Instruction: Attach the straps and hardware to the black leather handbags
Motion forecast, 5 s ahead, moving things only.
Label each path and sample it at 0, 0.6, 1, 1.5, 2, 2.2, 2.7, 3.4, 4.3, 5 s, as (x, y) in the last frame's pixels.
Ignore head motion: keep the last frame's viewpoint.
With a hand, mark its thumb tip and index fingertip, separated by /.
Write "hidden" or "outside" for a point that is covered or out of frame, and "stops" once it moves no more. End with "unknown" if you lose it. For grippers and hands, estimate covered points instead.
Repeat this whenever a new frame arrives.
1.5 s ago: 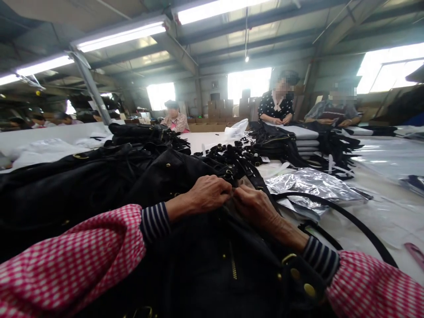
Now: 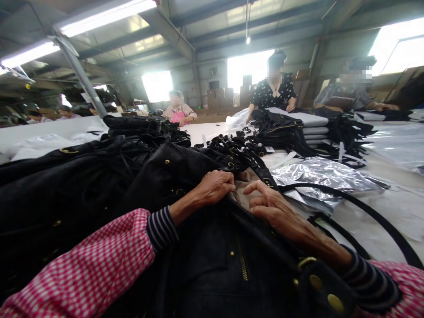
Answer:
black leather handbag with beige lining: (231, 243) (231, 243) (232, 243) (233, 243) (234, 241) (235, 232) (232, 220) (239, 227) (237, 225) (241, 196)
left hand: (232, 187)/(231, 192) (232, 188)/(232, 193) (232, 188)/(232, 193) (233, 187)/(233, 192) (235, 188)/(232, 193) (237, 192)/(234, 194) (233, 191)/(234, 191) (246, 191)/(245, 189) (247, 193)/(248, 196) (243, 207)/(243, 208)
right hand: (254, 214)/(245, 195) (255, 213)/(248, 196) (254, 212)/(247, 196) (256, 212)/(248, 196) (254, 208)/(248, 193) (253, 208)/(247, 193) (246, 206)/(247, 200) unknown

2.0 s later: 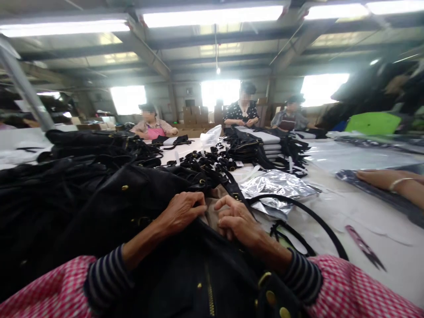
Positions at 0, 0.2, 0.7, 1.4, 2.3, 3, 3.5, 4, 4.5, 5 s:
black leather handbag with beige lining: (204, 267) (205, 256) (203, 242) (209, 250) (207, 248) (212, 214) (213, 208) (206, 257) (207, 259) (205, 261)
folded black strap with white wrap: hidden hidden hidden hidden hidden hidden (228, 166) (265, 191) (273, 221) (269, 210)
left hand: (206, 206)/(203, 212) (207, 210)/(205, 214) (205, 210)/(206, 210) (215, 209)/(215, 207) (217, 211)/(218, 214) (215, 226)/(214, 227) (212, 223)/(213, 226) (213, 218)/(212, 221) stops

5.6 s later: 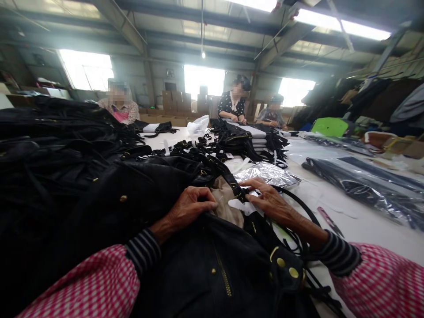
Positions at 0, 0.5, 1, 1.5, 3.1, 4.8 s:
black leather handbag with beige lining: (215, 250) (214, 251) (215, 247) (216, 247) (222, 225) (224, 212)
folded black strap with white wrap: (249, 210) (246, 212) (258, 208) (257, 211) (245, 226) (244, 224)
left hand: (218, 205)/(215, 208) (217, 205)/(215, 207) (217, 202)/(215, 205) (217, 201)/(215, 204) (224, 197)/(222, 202) (218, 199)/(216, 203)
right hand: (247, 196)/(239, 187) (239, 197)/(234, 191) (237, 180)/(242, 184) (236, 179)/(238, 185) (219, 191)/(219, 193) (220, 191)/(222, 196)

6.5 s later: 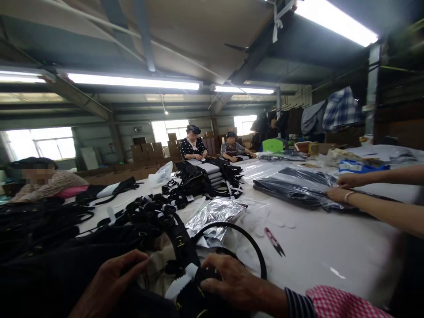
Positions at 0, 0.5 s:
black leather handbag with beige lining: (154, 292) outside
left hand: (154, 261)/(152, 267) (144, 268)/(146, 274)
right hand: (205, 289)/(201, 272) (194, 287)/(191, 269)

